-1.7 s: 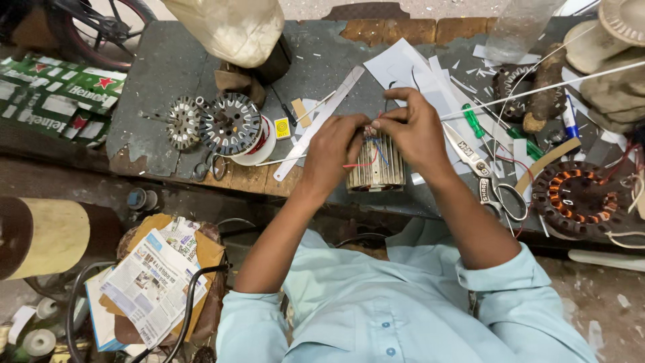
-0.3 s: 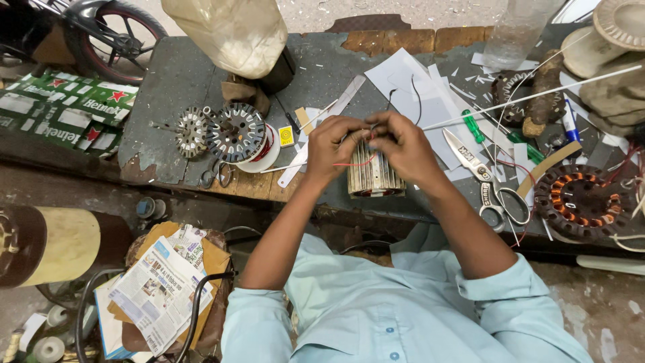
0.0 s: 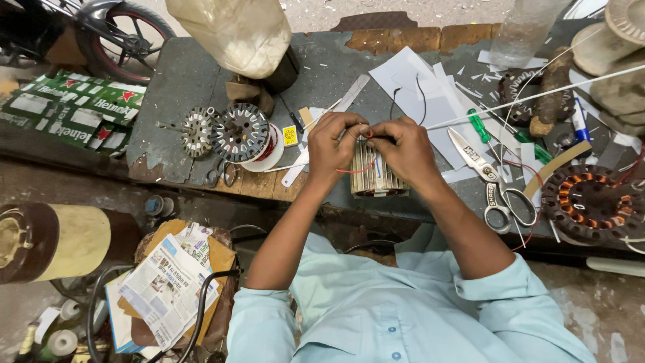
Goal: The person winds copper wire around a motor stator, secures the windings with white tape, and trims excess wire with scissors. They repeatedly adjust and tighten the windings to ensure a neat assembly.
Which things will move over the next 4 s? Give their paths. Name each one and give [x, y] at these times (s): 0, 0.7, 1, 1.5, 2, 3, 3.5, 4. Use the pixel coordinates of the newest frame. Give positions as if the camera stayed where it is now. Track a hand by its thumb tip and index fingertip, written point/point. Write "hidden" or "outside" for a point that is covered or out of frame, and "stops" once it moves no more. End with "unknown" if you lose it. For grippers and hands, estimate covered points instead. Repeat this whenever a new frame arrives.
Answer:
left hand: [361, 126]/[360, 125] [365, 191]/[367, 178] [389, 185]/[390, 174] [386, 127]/[386, 129] [368, 138]/[369, 122] [365, 136]/[372, 128] [364, 129]/[364, 123] [370, 133]/[373, 131]
right hand: [370, 142]/[370, 131] [389, 163]/[380, 153] [396, 156]/[395, 147] [406, 131]/[403, 122] [380, 129]/[387, 111] [377, 135]/[379, 134] [371, 139]/[373, 131] [438, 174]/[431, 160]

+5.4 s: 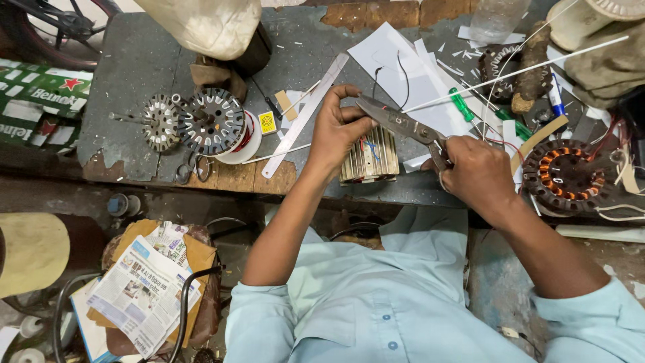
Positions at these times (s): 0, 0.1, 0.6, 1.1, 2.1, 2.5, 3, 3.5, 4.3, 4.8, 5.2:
large metal scissors: [423, 134] [423, 135] [419, 132] [439, 106] [413, 124] [445, 90] [424, 161] [414, 136] [445, 106] [440, 159] [422, 145]
left hand: [372, 122]/[360, 92] [373, 119]/[359, 93] [363, 119]/[369, 109] [367, 116]/[370, 109] [359, 124]/[364, 111] [361, 123]/[361, 114] [362, 140]/[364, 127] [360, 131]/[364, 121] [363, 126]/[363, 119] [369, 153]/[375, 140] [363, 136]/[370, 125]
right hand: [434, 162]/[453, 158] [426, 166]/[448, 160] [415, 180]/[441, 149] [438, 139]/[459, 137] [423, 173]/[452, 134] [442, 133]/[470, 129] [419, 207]/[448, 176] [412, 173]/[443, 149] [449, 136]/[479, 141] [433, 200]/[459, 174] [419, 186]/[448, 159]

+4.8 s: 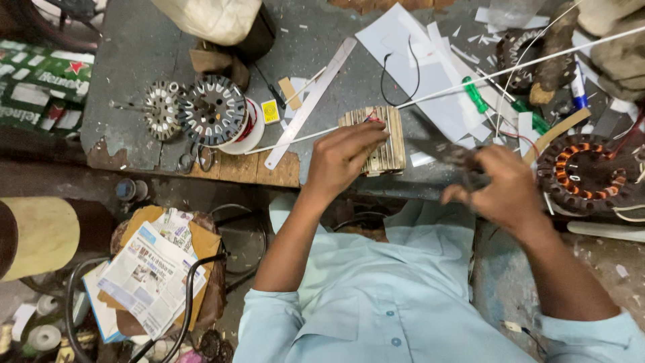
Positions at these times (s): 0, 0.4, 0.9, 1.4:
large metal scissors: [450, 152] [431, 137] [468, 108] [455, 149]
left hand: [376, 144]/[382, 131] [370, 126]/[377, 115] [378, 125]/[379, 115] [329, 143]/[319, 118]
right hand: [441, 194]/[470, 167] [427, 179]/[459, 151] [462, 139]/[487, 149] [456, 177]/[467, 163]

